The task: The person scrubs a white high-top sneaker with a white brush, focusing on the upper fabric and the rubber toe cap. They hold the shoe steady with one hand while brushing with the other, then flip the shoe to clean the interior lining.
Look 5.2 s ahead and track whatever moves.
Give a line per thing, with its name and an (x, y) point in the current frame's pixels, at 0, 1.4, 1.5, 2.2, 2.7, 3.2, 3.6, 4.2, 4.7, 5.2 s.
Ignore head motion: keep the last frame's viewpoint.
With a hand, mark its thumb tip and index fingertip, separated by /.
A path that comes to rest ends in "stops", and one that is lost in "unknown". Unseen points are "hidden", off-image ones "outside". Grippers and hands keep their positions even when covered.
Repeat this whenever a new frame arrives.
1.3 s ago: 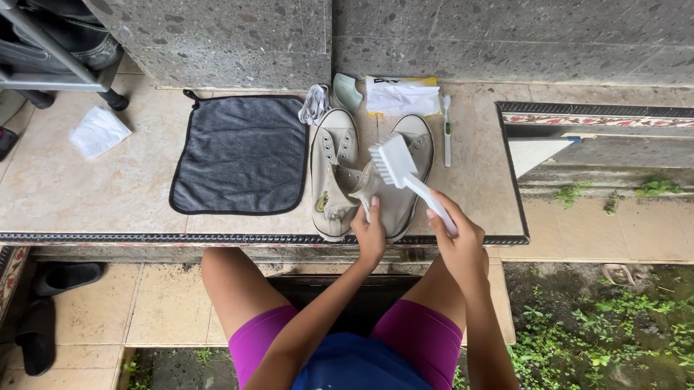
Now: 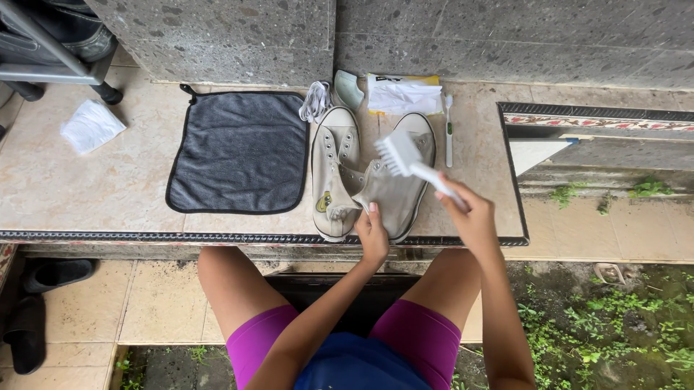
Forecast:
white scrub brush: (418, 169) (419, 197) (420, 197) (449, 161) (424, 189) (428, 169) (414, 188) (429, 171) (429, 170) (450, 169)
left hand: (371, 206)/(384, 218) (371, 205)/(385, 217) (371, 204)/(386, 215) (394, 206)/(394, 203) (391, 187)/(384, 178) (392, 182)/(383, 172) (381, 184)/(376, 172) (380, 184)/(375, 173) (381, 186)/(379, 175) (410, 191)/(407, 174)
right hand: (438, 198)/(438, 181) (446, 229)/(441, 214) (448, 228)/(439, 213) (467, 187)/(463, 172) (448, 223)/(447, 205) (448, 198)/(447, 181) (436, 221)/(434, 203) (448, 203)/(449, 188) (445, 203)/(446, 188) (468, 201)/(474, 183)

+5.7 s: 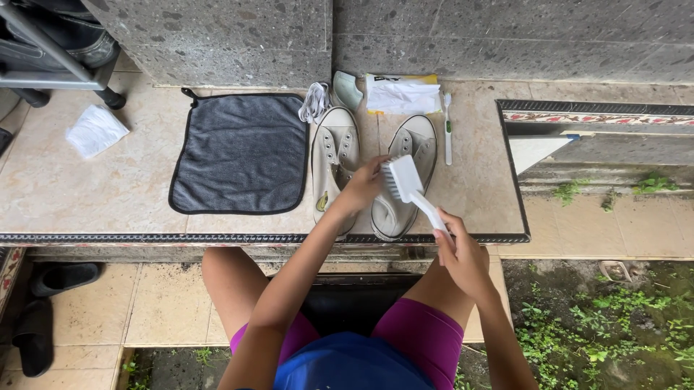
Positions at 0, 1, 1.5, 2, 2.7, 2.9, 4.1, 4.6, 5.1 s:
white scrub brush: (415, 195) (438, 162) (413, 200) (437, 177) (438, 180) (427, 199) (414, 203) (445, 160) (410, 187)
left hand: (386, 177)/(395, 157) (378, 177)/(390, 157) (386, 196)/(390, 158) (371, 199)/(384, 149) (372, 197)/(388, 158) (374, 199)/(390, 160) (379, 202)/(388, 154) (373, 199)/(376, 151) (376, 201)/(374, 152)
right hand: (436, 235)/(438, 212) (452, 193)/(452, 180) (430, 234)/(431, 221) (450, 209)/(452, 198) (453, 207)/(456, 197) (444, 230)/(447, 220) (437, 234)/(439, 224) (459, 188)/(461, 179) (434, 217)/(434, 208)

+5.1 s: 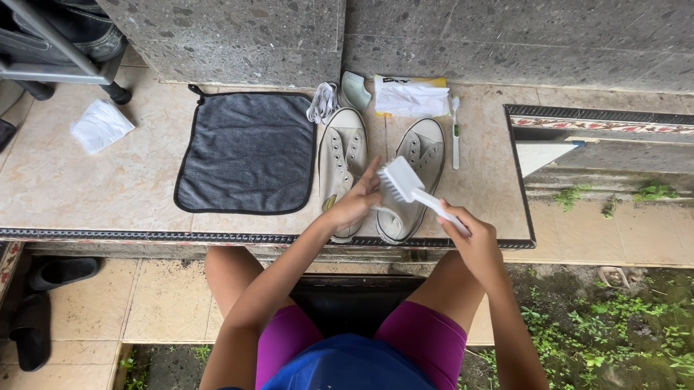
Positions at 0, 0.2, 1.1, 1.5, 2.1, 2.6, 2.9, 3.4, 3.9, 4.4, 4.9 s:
white scrub brush: (416, 193) (431, 173) (420, 191) (458, 156) (447, 170) (469, 173) (454, 190) (447, 190) (451, 184) (433, 204) (456, 165)
white high-top sneaker: (410, 181) (409, 183) (411, 179) (427, 167) (431, 157) (426, 184) (420, 191) stops
left hand: (382, 207)/(381, 156) (379, 204)/(374, 155) (386, 199)/(382, 151) (405, 184)/(398, 137) (412, 169)/(412, 127) (405, 203)/(405, 159) (400, 211)/(401, 167) (400, 206)/(402, 161) (393, 207)/(400, 163) (396, 210)/(391, 159) (391, 210)/(392, 163)
right hand: (440, 224)/(440, 215) (447, 205)/(450, 194) (439, 222)/(442, 210) (472, 185)/(476, 173) (467, 201)/(471, 183) (483, 198)/(488, 187) (470, 221)/(474, 204) (467, 221)/(472, 204) (467, 212)/(473, 201) (449, 239)/(452, 230) (468, 192)/(472, 181)

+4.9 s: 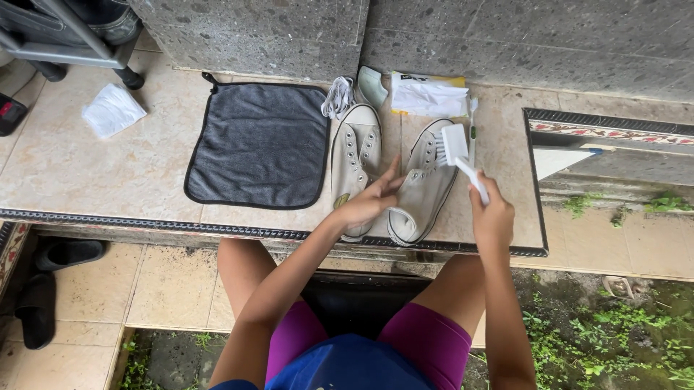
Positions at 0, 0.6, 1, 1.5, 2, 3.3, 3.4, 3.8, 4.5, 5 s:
white scrub brush: (460, 161) (449, 172) (466, 132) (451, 121) (422, 174) (439, 154) (436, 161) (448, 126) (444, 155) (442, 161)
left hand: (391, 204)/(395, 156) (415, 204)/(413, 171) (443, 210)/(448, 211) (432, 215)/(450, 205) (432, 219)/(451, 208) (437, 213)/(454, 208) (437, 213)/(455, 208) (438, 213)/(456, 208) (437, 213)/(453, 209) (436, 212)/(449, 209)
right hand: (470, 189)/(476, 178) (468, 198)/(468, 187) (488, 155)/(486, 141) (469, 135)/(465, 129) (444, 191)/(436, 181) (463, 172)/(454, 168) (459, 177)/(452, 175) (467, 137)/(463, 133) (468, 167)/(455, 159) (464, 174)/(449, 166)

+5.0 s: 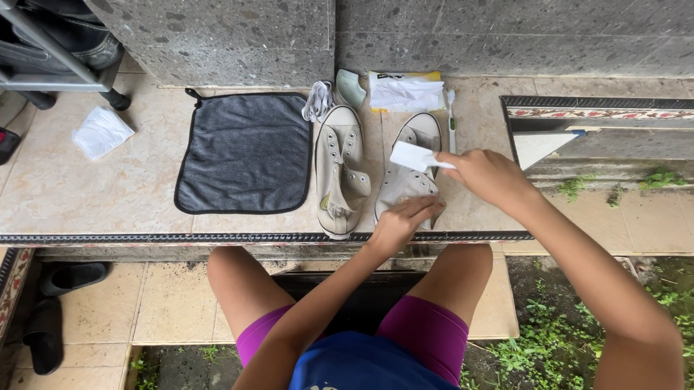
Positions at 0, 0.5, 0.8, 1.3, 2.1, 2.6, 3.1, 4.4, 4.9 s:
white scrub brush: (427, 159) (433, 134) (427, 134) (414, 181) (437, 117) (428, 166) (437, 145) (420, 165) (429, 119)
right hand: (450, 170)/(435, 163) (453, 144)/(450, 136) (445, 148)/(442, 141) (441, 192)/(431, 186) (456, 132)/(464, 127) (440, 167)/(456, 177) (455, 159)/(469, 151) (436, 174)/(459, 171) (445, 131)/(449, 118)

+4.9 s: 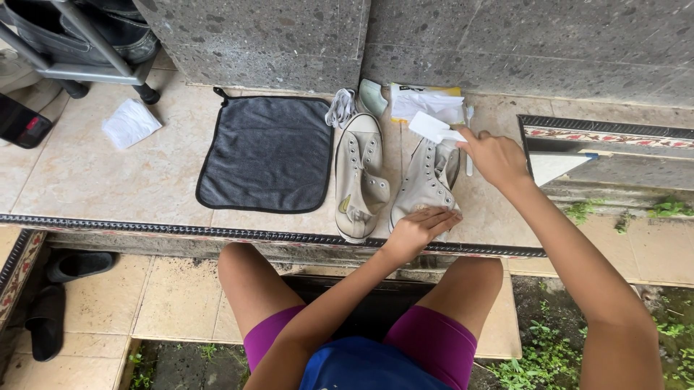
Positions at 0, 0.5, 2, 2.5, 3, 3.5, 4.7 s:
white scrub brush: (444, 132) (426, 175) (432, 190) (436, 180) (429, 183) (450, 122) (446, 138)
left hand: (448, 224)/(459, 216) (446, 221)/(459, 214) (445, 219)/(457, 217) (446, 221)/(460, 217) (454, 236)/(457, 218) (442, 237)/(458, 222) (441, 235)/(456, 221)
right hand: (459, 145)/(463, 132) (443, 182)/(454, 181) (449, 203)/(468, 208) (450, 193)/(452, 181) (453, 196)/(439, 180) (466, 132)/(458, 120) (462, 150)/(458, 136)

